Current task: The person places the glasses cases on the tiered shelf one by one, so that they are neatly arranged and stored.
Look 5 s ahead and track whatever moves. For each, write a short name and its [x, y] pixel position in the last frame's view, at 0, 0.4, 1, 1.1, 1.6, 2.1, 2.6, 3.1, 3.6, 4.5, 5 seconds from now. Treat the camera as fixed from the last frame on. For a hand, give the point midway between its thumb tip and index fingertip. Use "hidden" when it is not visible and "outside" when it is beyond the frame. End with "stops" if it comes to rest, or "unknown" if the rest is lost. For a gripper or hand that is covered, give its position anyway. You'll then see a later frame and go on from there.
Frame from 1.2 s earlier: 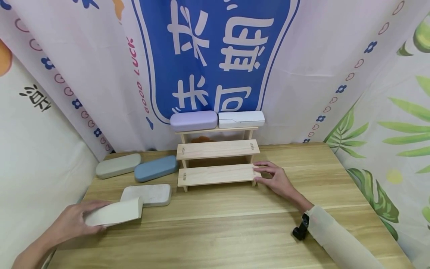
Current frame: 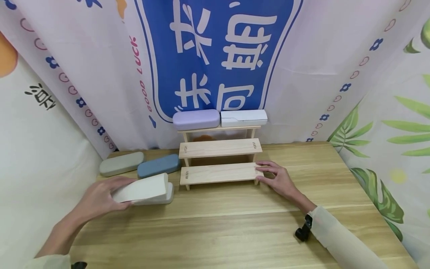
white folding glasses case: [141, 189] [149, 184] [163, 176] [165, 175] [178, 169] [191, 161] [201, 155] [211, 150] [220, 148] [236, 146] [242, 145]
left hand: [129, 192] [136, 186] [151, 179] [153, 178] [165, 171] [177, 164] [187, 158] [197, 153] [207, 151] [222, 147] [228, 146]

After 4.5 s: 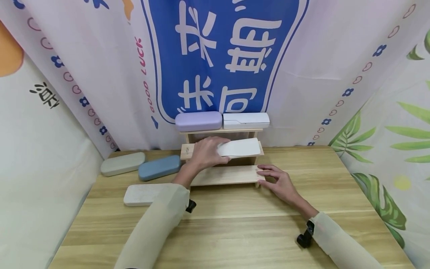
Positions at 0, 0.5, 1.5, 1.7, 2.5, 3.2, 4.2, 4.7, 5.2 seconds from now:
white folding glasses case: [239, 148] [245, 148] [249, 147] stops
left hand: [224, 149] [230, 148] [235, 147] [236, 147] [237, 146] [235, 149] [216, 161] [204, 169] [190, 178]

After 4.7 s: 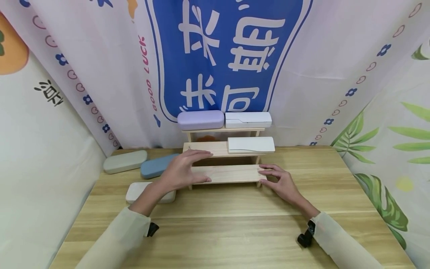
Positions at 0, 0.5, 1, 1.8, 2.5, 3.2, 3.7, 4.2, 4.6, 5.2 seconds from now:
left hand: [206, 168] [192, 177] [176, 180] [157, 186] [145, 190] [141, 192] [141, 192] [141, 192] [140, 192] [141, 186]

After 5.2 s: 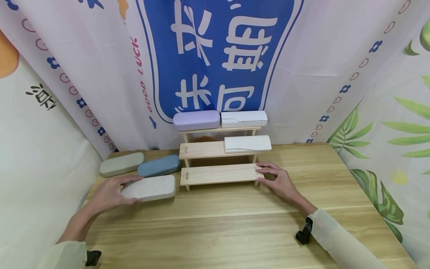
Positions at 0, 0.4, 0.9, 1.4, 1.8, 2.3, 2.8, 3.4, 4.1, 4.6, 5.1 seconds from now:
light grey rounded glasses case: [149, 188] [153, 182] [161, 173] [170, 164] [178, 157] [186, 153] [191, 152] [197, 148] stops
left hand: [137, 188] [141, 183] [149, 175] [158, 166] [165, 159] [173, 155] [178, 153] [183, 149] stops

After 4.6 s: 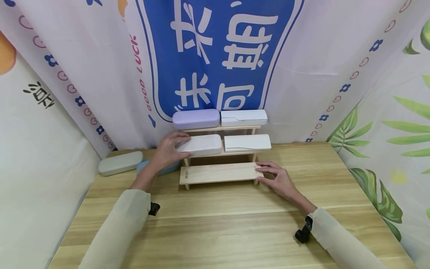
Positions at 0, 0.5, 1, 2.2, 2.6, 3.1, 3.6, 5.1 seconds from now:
left hand: [186, 147] [183, 147] [166, 150] [153, 164] [154, 164] [154, 166] [154, 167] [144, 174]

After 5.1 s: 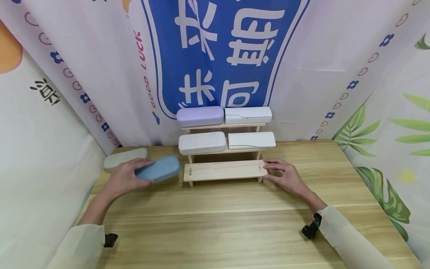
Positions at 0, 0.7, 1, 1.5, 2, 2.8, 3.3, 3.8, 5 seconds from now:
blue glasses case: [157, 170] [171, 172] [178, 172] [191, 171] [204, 169] [221, 170] [229, 171] [233, 171] [243, 168]
left hand: [148, 171] [161, 173] [168, 173] [181, 172] [194, 171] [211, 171] [219, 172] [224, 171] [234, 168]
right hand: [258, 173] [259, 173] [259, 173] [259, 172] [259, 173] [262, 167] stops

